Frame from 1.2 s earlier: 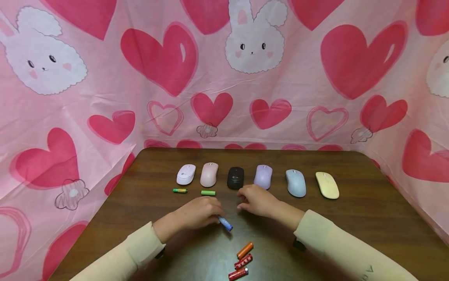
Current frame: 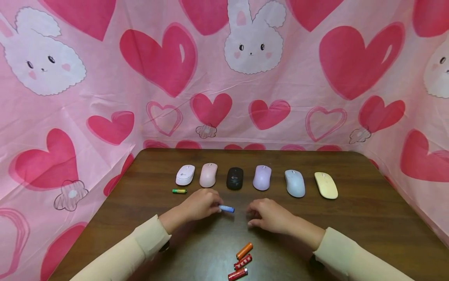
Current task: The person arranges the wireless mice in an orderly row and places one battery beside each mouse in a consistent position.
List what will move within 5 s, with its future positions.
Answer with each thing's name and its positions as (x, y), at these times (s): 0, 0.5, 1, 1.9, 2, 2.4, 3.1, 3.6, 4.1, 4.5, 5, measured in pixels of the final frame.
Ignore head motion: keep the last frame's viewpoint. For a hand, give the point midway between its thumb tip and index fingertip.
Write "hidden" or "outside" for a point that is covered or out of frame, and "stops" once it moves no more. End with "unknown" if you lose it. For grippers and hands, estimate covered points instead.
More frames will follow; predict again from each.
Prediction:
blue battery: (227, 208) (228, 204) (230, 201) (230, 193) (230, 193) (232, 193) stops
left hand: (221, 211) (223, 207) (225, 204) (226, 196) (226, 196) (227, 195) stops
right hand: (248, 222) (249, 231) (251, 238) (249, 246) (249, 248) stops

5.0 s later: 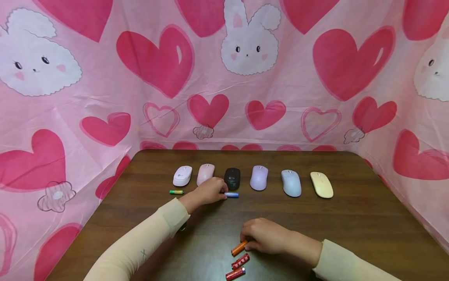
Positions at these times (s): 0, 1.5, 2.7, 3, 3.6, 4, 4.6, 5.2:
orange battery: (239, 248) (247, 231) (257, 204) (258, 200) (258, 198) stops
left hand: (227, 198) (225, 195) (224, 206) (226, 212) (231, 225) (234, 238) (235, 253) (236, 264)
right hand: (244, 250) (252, 234) (263, 208) (264, 205) (264, 202) stops

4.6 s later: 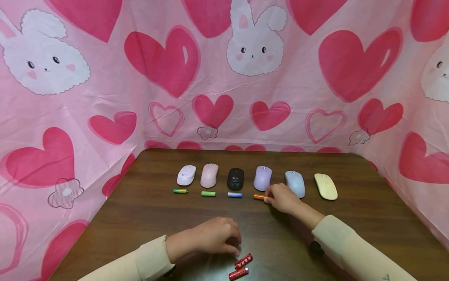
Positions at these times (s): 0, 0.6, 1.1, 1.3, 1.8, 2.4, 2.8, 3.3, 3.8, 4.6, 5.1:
red battery with white characters: (243, 261) (243, 261) (243, 261) (243, 261) (245, 261) (244, 260) (243, 259) (243, 258) (242, 258) (242, 257) (242, 252)
left hand: (239, 253) (239, 264) (240, 268) (240, 268) (239, 269) (238, 267) (236, 266) (235, 264) (235, 263) (234, 260) (234, 255)
right hand: (267, 202) (266, 201) (266, 201) (266, 201) (266, 201) (266, 200) (266, 200) (266, 201) (266, 200) (270, 202) (265, 211)

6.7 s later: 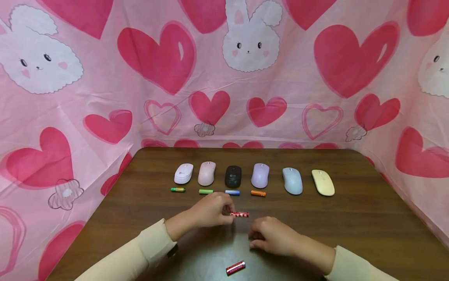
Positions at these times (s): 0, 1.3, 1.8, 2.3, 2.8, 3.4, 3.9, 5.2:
red battery with white characters: (239, 214) (262, 202) (272, 200) (281, 198) (288, 198) (296, 200) stops
red battery with silver end: (236, 268) (236, 268) (236, 267) (235, 266) (234, 265) (234, 266) (234, 266) (245, 252)
left hand: (233, 218) (255, 205) (265, 203) (275, 201) (283, 201) (292, 204) stops
right hand: (250, 247) (242, 264) (242, 268) (243, 269) (242, 269) (241, 268) (242, 268) (251, 254)

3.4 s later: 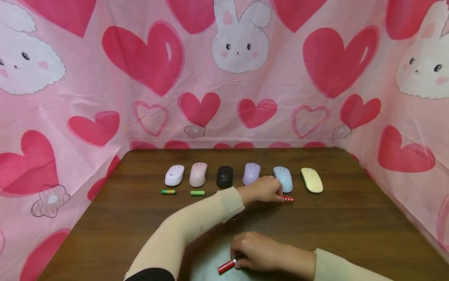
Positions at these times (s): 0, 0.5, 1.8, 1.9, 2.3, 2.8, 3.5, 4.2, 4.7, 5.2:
red battery with silver end: (227, 266) (227, 266) (238, 252) (238, 251) (242, 245) (252, 233) (267, 217) (283, 205) (296, 199) (307, 197)
left hand: (283, 202) (283, 202) (281, 203) (281, 202) (280, 200) (278, 197) (266, 191) (260, 203) (255, 208) (249, 210)
right hand: (235, 268) (235, 267) (244, 254) (245, 253) (250, 247) (258, 236) (274, 220) (290, 209) (305, 203) (316, 201)

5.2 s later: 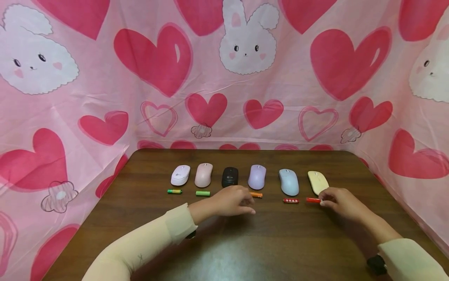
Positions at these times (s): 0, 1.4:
red battery with silver end: (314, 201) (323, 203)
left hand: (254, 212) (238, 210)
right hand: (323, 205) (332, 207)

